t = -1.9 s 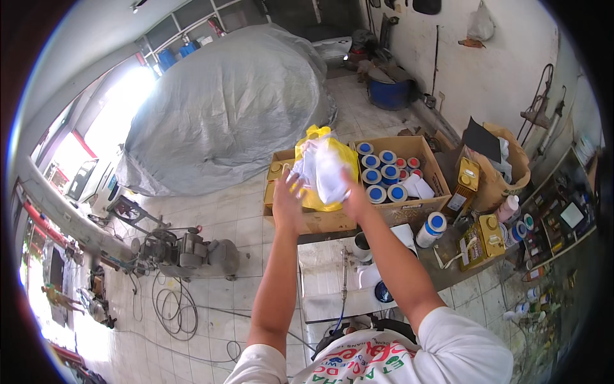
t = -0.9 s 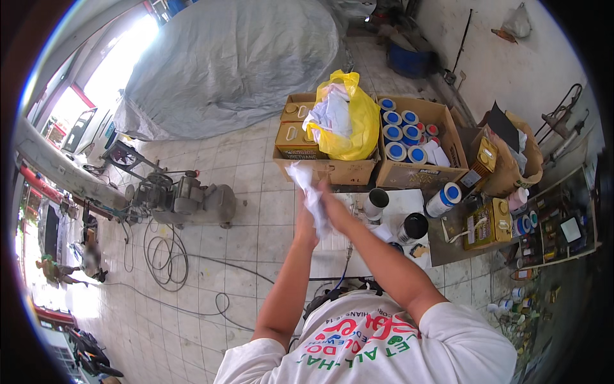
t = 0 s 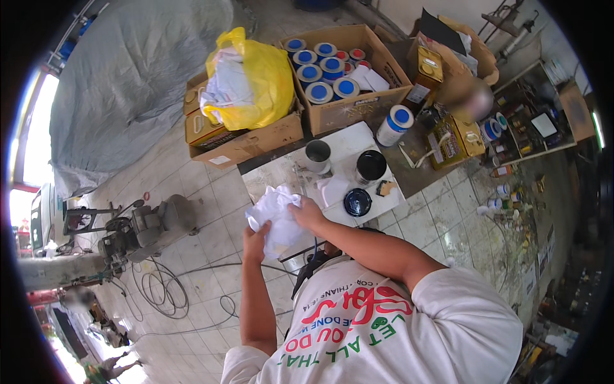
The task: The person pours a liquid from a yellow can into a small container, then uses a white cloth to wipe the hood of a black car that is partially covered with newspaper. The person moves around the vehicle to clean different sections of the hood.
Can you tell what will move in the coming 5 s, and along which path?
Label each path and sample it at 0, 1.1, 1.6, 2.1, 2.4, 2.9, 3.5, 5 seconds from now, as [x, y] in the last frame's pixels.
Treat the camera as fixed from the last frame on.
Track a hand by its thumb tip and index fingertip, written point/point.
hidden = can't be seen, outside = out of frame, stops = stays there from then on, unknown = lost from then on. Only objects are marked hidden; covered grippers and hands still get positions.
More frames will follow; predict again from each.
white cloth rag: [278, 219] [269, 209] stops
white paper paint strainer: [333, 190] [333, 190] [335, 190] [322, 140] [317, 141] [322, 143] [324, 142] [327, 141]
cup of black paint: [370, 167] [369, 166] [368, 166] [367, 161] [370, 159] [378, 160] [374, 154] [363, 137]
left hand: [265, 218]/[265, 213] [299, 182]/[277, 178] [320, 196]/[324, 188] [307, 152]/[309, 143] [301, 149]/[300, 143] [305, 148]/[307, 139] [312, 153]/[309, 143] [318, 155]/[310, 139]
right hand: [288, 206]/[290, 199] [355, 187]/[376, 158] [358, 187]/[377, 158] [361, 173]/[377, 147] [364, 171]/[378, 144] [371, 178]/[389, 146] [372, 168]/[391, 137] [362, 153]/[377, 117]

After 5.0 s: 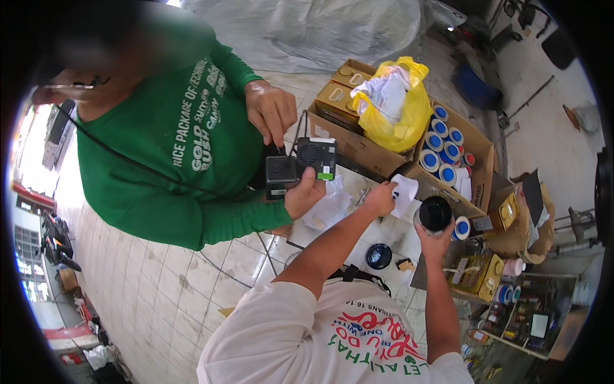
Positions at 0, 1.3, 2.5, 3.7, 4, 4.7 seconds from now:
white paper paint strainer: [405, 196] [393, 191] stops
cup of black paint: [434, 216] [418, 193] [416, 193] [417, 192] [417, 192] [418, 197]
left hand: [389, 199]/[394, 184] [382, 194]/[389, 180] [381, 194]/[388, 177] [380, 195]/[389, 178] [380, 195]/[389, 178] [384, 198]/[385, 173]
right hand: [418, 226]/[449, 213] [413, 210]/[436, 186] stops

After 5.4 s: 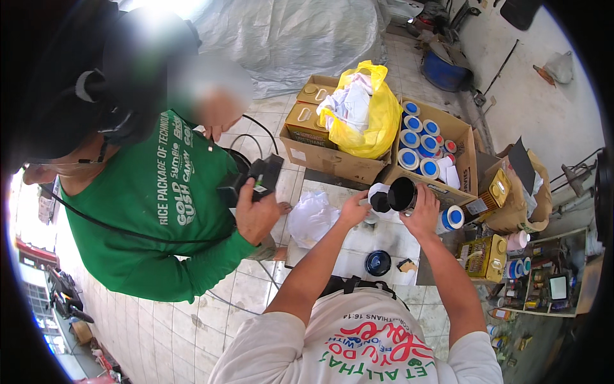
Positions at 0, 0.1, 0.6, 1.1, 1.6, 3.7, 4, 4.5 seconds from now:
cup of black paint: [403, 195] [402, 195] [404, 195] [406, 198] [406, 197] [405, 196] [411, 197] [417, 202]
left hand: [370, 206]/[370, 192] [370, 206]/[369, 191] [368, 206]/[369, 192] [365, 203]/[347, 176] [310, 209]/[259, 192] [352, 217]/[347, 213] stops
right hand: [404, 212]/[419, 184] [403, 212]/[418, 183] [403, 211]/[419, 184] [404, 213]/[422, 186] [403, 211]/[421, 184] [409, 207]/[420, 176] [406, 206]/[426, 178] [406, 209]/[431, 186]

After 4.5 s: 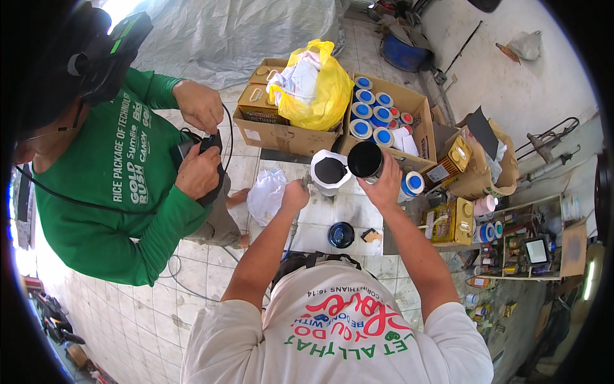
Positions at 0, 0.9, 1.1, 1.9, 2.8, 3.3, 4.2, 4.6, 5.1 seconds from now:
white paper paint strainer: [329, 170] [329, 170] [329, 170] [329, 170] [329, 170] [345, 155] [347, 171] [345, 172] [346, 177]
cup of black paint: [366, 161] [372, 172] [374, 178] [374, 187] [366, 194] stops
left hand: [306, 188]/[303, 185] [309, 185]/[304, 185] [307, 185]/[302, 183] [310, 191]/[306, 188] [311, 180]/[307, 176] [321, 175]/[318, 173] [320, 187]/[318, 183] stops
right hand: [361, 176]/[385, 151] [365, 186]/[392, 164] [363, 189]/[387, 173] [360, 200]/[388, 182] [353, 195]/[357, 184] [354, 168]/[356, 168] [350, 150]/[347, 149] [342, 149]/[337, 149] [346, 155]/[339, 156]

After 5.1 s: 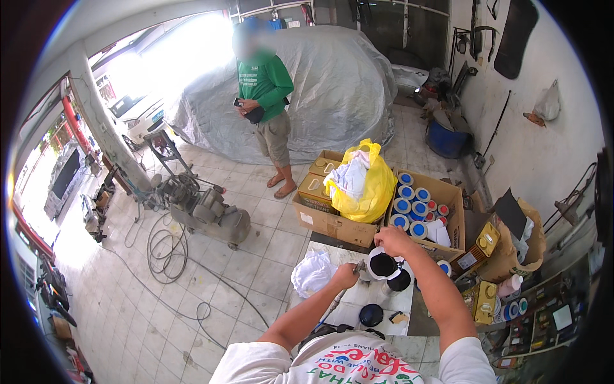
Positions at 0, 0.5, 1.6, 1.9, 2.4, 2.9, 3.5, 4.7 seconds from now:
white paper paint strainer: [383, 264] [382, 265] [371, 259] [375, 251] [379, 259] stops
metal spray gun with cup: [364, 272] [364, 271] [357, 269] [360, 268] [356, 271] [351, 268] [353, 270] [361, 271]
yellow thinner can: [482, 302] [482, 302] [482, 302] [482, 302] [482, 302] [482, 302] [486, 300] [437, 280]
left hand: [358, 274]/[357, 269] [358, 274]/[357, 270] [353, 271]/[352, 267] [355, 270]/[353, 265] [349, 272]/[347, 267] [342, 269]/[340, 267] [344, 272]/[340, 267] [356, 273]/[353, 266]
right hand: [384, 245]/[378, 246] [378, 247]/[375, 246] [373, 253]/[375, 250] [369, 272]/[373, 270] [419, 255]/[420, 255] [452, 323]/[472, 333] [476, 314]/[499, 312] [444, 293]/[461, 252]

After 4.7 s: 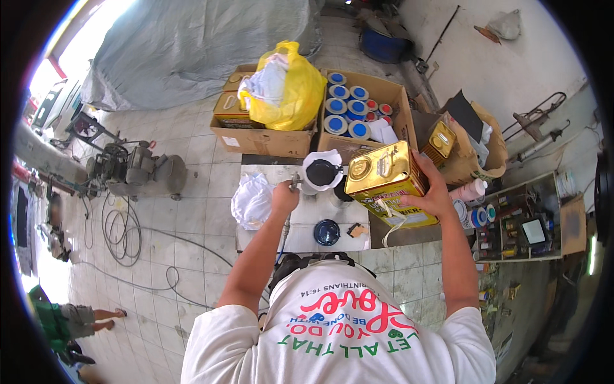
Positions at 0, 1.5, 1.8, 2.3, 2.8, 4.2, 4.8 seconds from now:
yellow thinner can: [391, 185] [371, 158] [374, 158] [379, 163] stops
right hand: [403, 200]/[415, 151] [359, 171]/[335, 127] [363, 173]/[338, 129] [368, 175]/[343, 129] [367, 173]/[343, 127] [367, 174]/[341, 128] [376, 176]/[351, 128]

